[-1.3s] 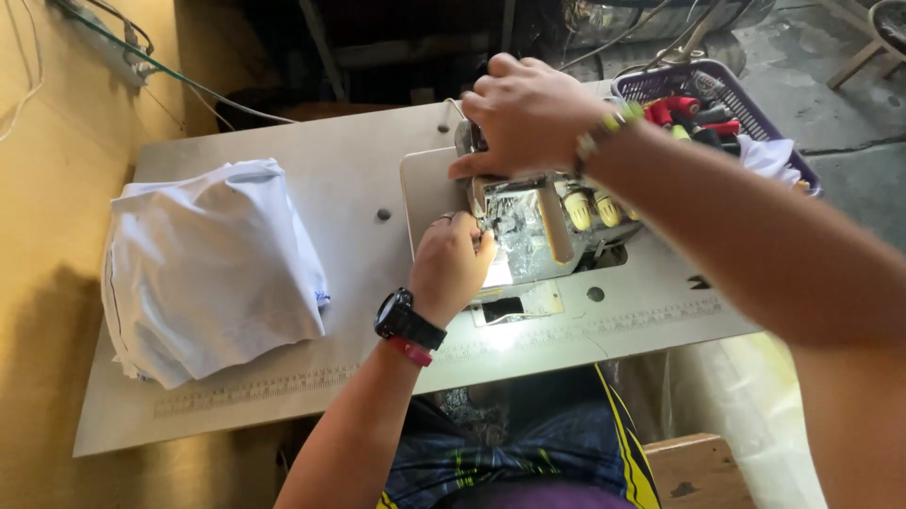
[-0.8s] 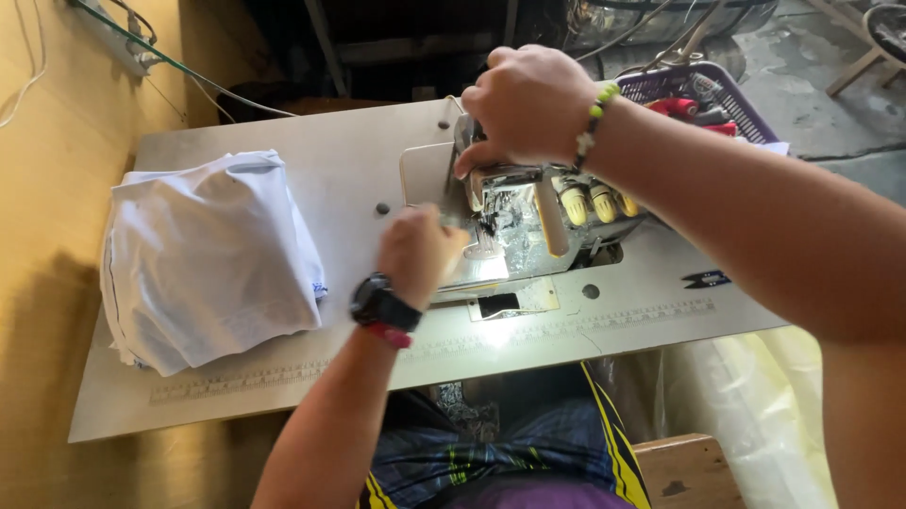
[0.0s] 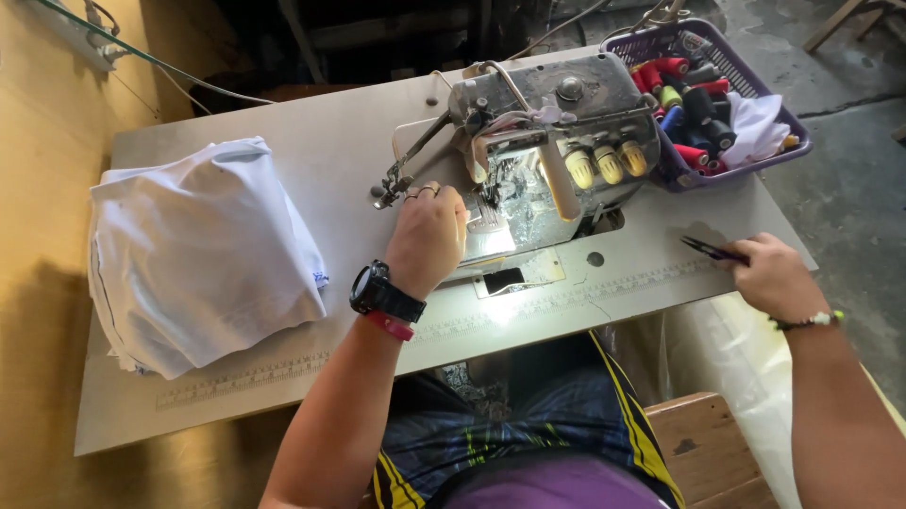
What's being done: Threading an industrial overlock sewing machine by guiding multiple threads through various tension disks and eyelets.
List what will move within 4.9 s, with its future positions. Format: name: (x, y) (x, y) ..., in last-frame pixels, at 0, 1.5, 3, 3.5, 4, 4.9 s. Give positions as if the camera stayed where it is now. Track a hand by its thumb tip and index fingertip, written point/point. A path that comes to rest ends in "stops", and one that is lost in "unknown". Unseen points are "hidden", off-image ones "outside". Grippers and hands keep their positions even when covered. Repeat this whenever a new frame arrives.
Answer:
black thread snips with blue handle: (715, 252) (495, 218) hidden hidden (506, 326) (403, 342)
white sewing thread: (473, 221) (478, 221) hidden hidden (411, 261) (448, 219)
left hand: (458, 213)/(459, 219) (460, 213)/(455, 218) (239, 418)/(263, 446) (418, 423)/(414, 417) (268, 345)/(291, 331) (336, 361)/(337, 364)
right hand: (719, 260)/(718, 248) (510, 240)/(516, 235) (411, 338)/(358, 320) (387, 500)/(349, 507) (485, 336)/(481, 323) (400, 339)/(380, 332)

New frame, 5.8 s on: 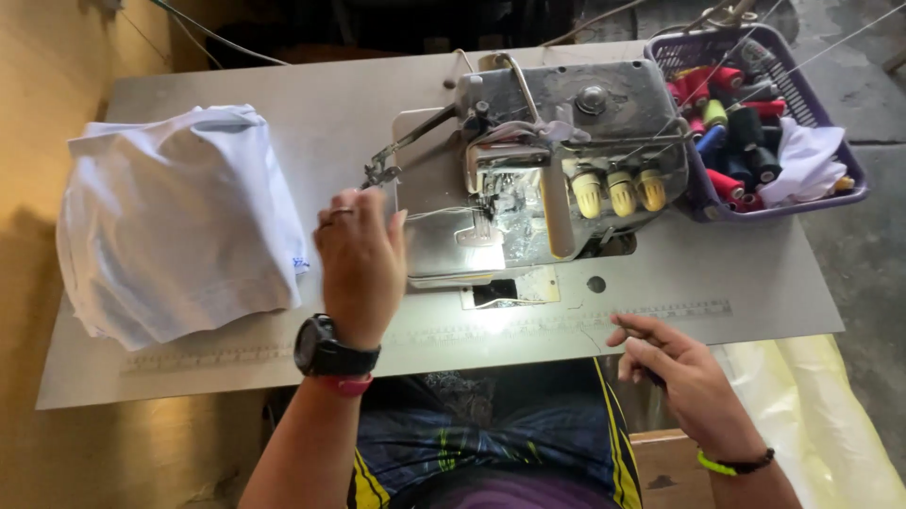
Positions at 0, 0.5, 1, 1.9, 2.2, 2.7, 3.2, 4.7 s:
black thread snips with blue handle: (641, 353) (612, 317) (616, 315) (605, 206) (603, 215) (610, 200) (607, 197) (574, 198)
white sewing thread: (442, 212) (480, 209) (486, 216) (496, 206) (500, 202) (507, 195) (504, 201) (462, 266)
left hand: (406, 220)/(389, 213) (473, 216)/(486, 211) (476, 225)/(489, 230) (486, 212)/(488, 214) (492, 214)/(484, 210) (501, 201)/(490, 214) (489, 205)/(490, 220) (417, 488)/(412, 496)
right hand: (628, 343)/(607, 322) (615, 327)/(598, 302) (619, 328)/(604, 302) (606, 204)/(577, 176) (604, 218)/(580, 188) (606, 204)/(580, 168) (603, 201)/(577, 162) (592, 215)/(561, 171)

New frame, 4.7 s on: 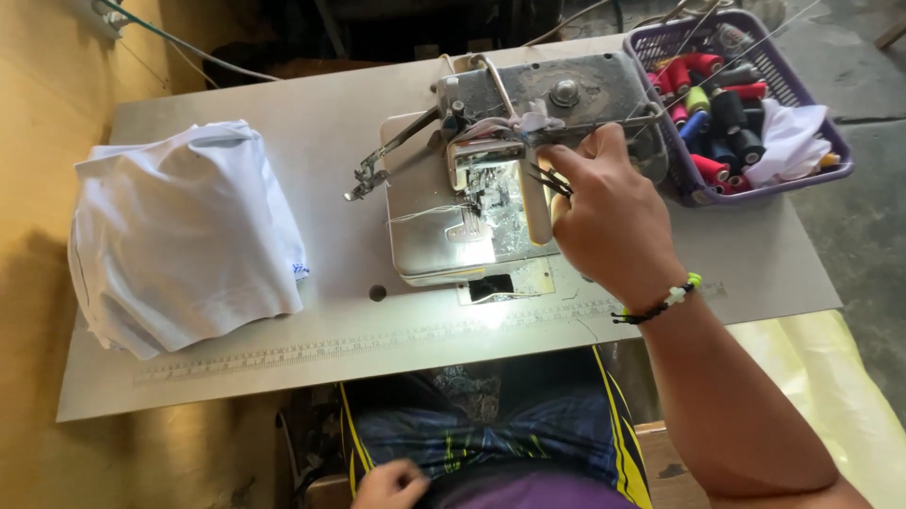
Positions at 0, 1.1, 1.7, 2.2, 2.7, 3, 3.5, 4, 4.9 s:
black thread snips with blue handle: (553, 182) (561, 181) (565, 182) (569, 180) (565, 176) (567, 182) (573, 183) (566, 183) (489, 367)
white sewing thread: (460, 262) (476, 204) (455, 283) (470, 304) (477, 284) (481, 298) (467, 307) (446, 316) (443, 308)
left hand: (425, 478)/(420, 487) (463, 211)/(469, 224) (459, 426)/(427, 377) (453, 390)/(441, 435) outside (474, 308)/(465, 309) (467, 368)/(446, 405) (357, 486)/(349, 493) (403, 423)/(408, 449)
right hand: (572, 197)/(540, 157) (575, 199)/(545, 158) (573, 197)/(547, 153) (578, 194)/(547, 151) (578, 190)/(545, 151) (572, 193)/(548, 159) (582, 196)/(551, 157) (579, 195)/(547, 157) (489, 382)/(471, 341)

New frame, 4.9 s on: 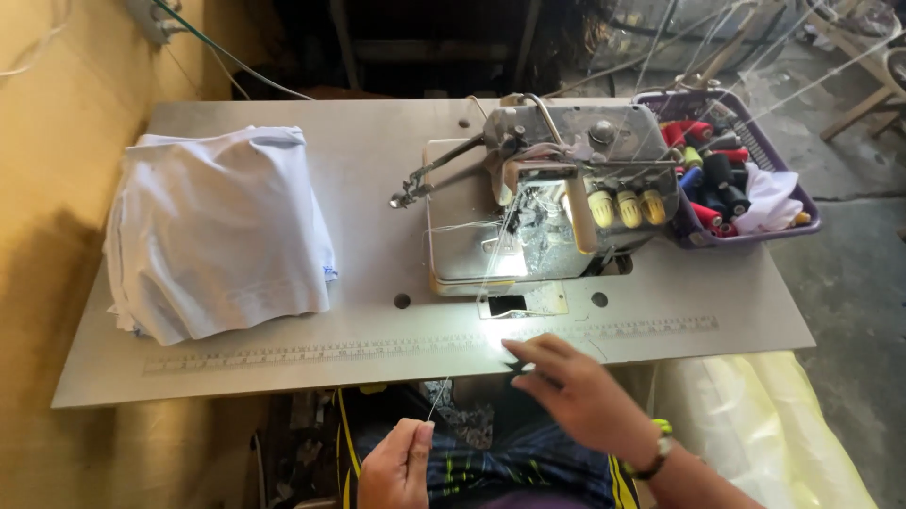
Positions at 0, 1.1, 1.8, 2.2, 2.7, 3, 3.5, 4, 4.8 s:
black thread snips with blue handle: (521, 368) (556, 290) (547, 281) (545, 273) (566, 302) (567, 332) (619, 263) (628, 262) (627, 258)
white sewing thread: (470, 314) (505, 244) (519, 241) (516, 243) (525, 260) (522, 259) (498, 224) (506, 239) (511, 231)
left hand: (426, 423)/(428, 451) (166, 492)/(127, 469) (515, 207)/(515, 202) (503, 210)/(505, 211) (419, 279)/(426, 306) (514, 317)/(526, 295) (496, 246)/(492, 243) (504, 263)/(499, 263) (501, 238)/(500, 238)
right hand: (520, 382)/(505, 342) (525, 281)/(535, 279) (515, 277)/(515, 283) (508, 273)/(512, 278) (529, 293)/(515, 295) (524, 333)/(515, 343) (591, 274)/(611, 277) (616, 260)/(622, 268) (608, 270)/(620, 273)

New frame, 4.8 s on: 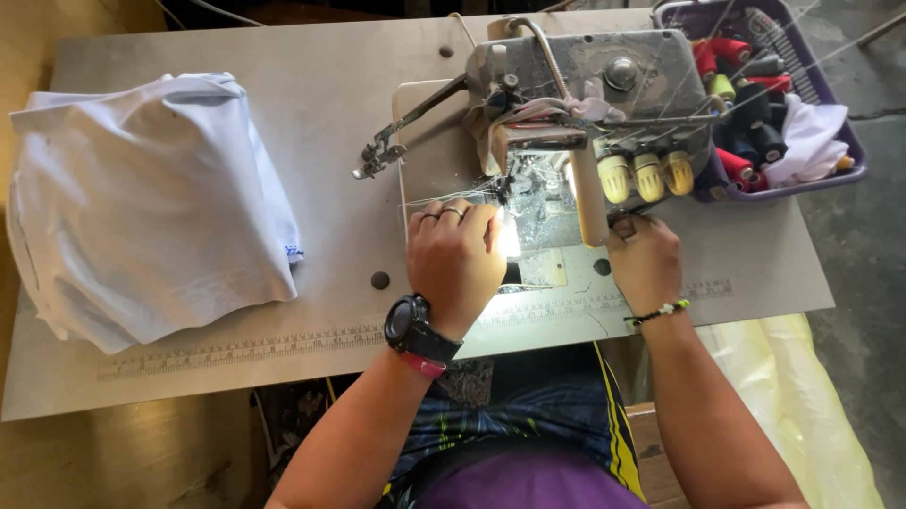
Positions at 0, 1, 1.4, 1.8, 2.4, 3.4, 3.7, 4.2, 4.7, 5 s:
black thread snips with blue handle: (633, 219) (662, 245) (659, 239) (656, 231) (658, 236) (626, 229) (625, 229) (625, 236) (622, 231) (618, 236)
silver metal tweezers: (637, 211) (621, 228) (609, 218) (590, 212) (590, 210) (567, 205) (567, 206) (565, 208) (562, 203) (552, 208)
white sewing thread: (501, 205) (503, 206) (504, 206) (504, 203) (507, 203) (507, 199) (505, 200) (506, 201) (505, 198) (480, 187)
left hand: (490, 214)/(488, 214) (492, 213)/(493, 211) (492, 213)/(494, 216) (496, 210)/(498, 217) (500, 212)/(500, 214) (498, 205)/(497, 207) (498, 206)/(497, 208) (495, 207)/(496, 212) (500, 209)/(492, 199) (457, 166)/(458, 156)
right hand: (611, 233)/(624, 236) (635, 219)/(631, 219) (641, 205)/(634, 215) (636, 194)/(626, 206) (626, 204)/(632, 209) (584, 204)/(589, 200) (584, 205)/(587, 199) (585, 206)/(591, 212) (580, 202)/(588, 210) (567, 203)/(576, 209)

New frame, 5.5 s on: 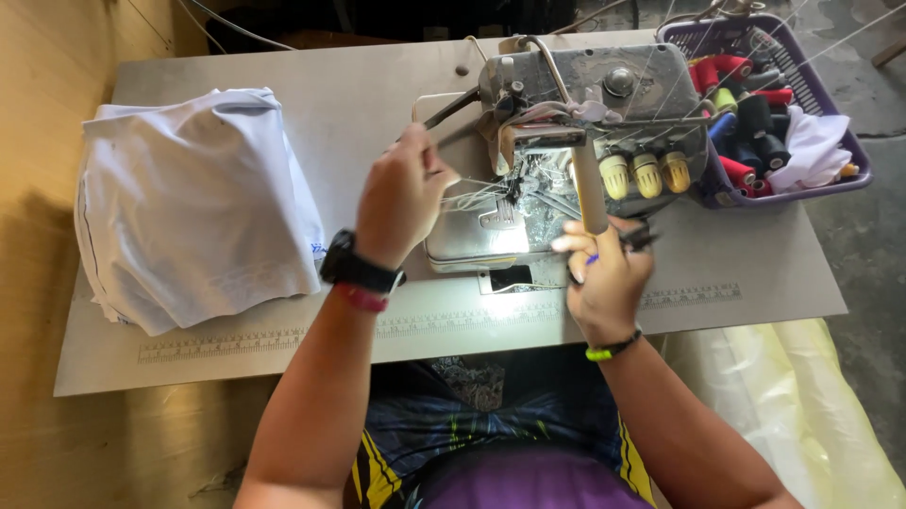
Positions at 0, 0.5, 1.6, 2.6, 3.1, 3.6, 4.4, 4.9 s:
black thread snips with blue handle: (627, 240) (608, 238) (548, 276) (645, 245) (639, 250) (620, 235) stops
silver metal tweezers: (569, 211) (542, 217) (536, 280) (606, 244) (601, 221) (567, 213) stops
white sewing thread: (478, 184) (440, 204) (501, 266) (508, 213) (500, 214) (507, 206) (498, 190) (502, 193)
left hand: (457, 178)/(436, 169) (372, 206)/(360, 214) (499, 328)/(493, 314) (509, 232)/(499, 239) (485, 217)/(488, 227) (494, 213)/(497, 228) (486, 183)/(481, 169) (497, 190)/(481, 167)
right hand: (592, 217)/(594, 223) (561, 217)/(565, 223) (491, 270)/(521, 312) (648, 213)/(614, 229) (614, 211)/(625, 219) (582, 207)/(594, 213) stops

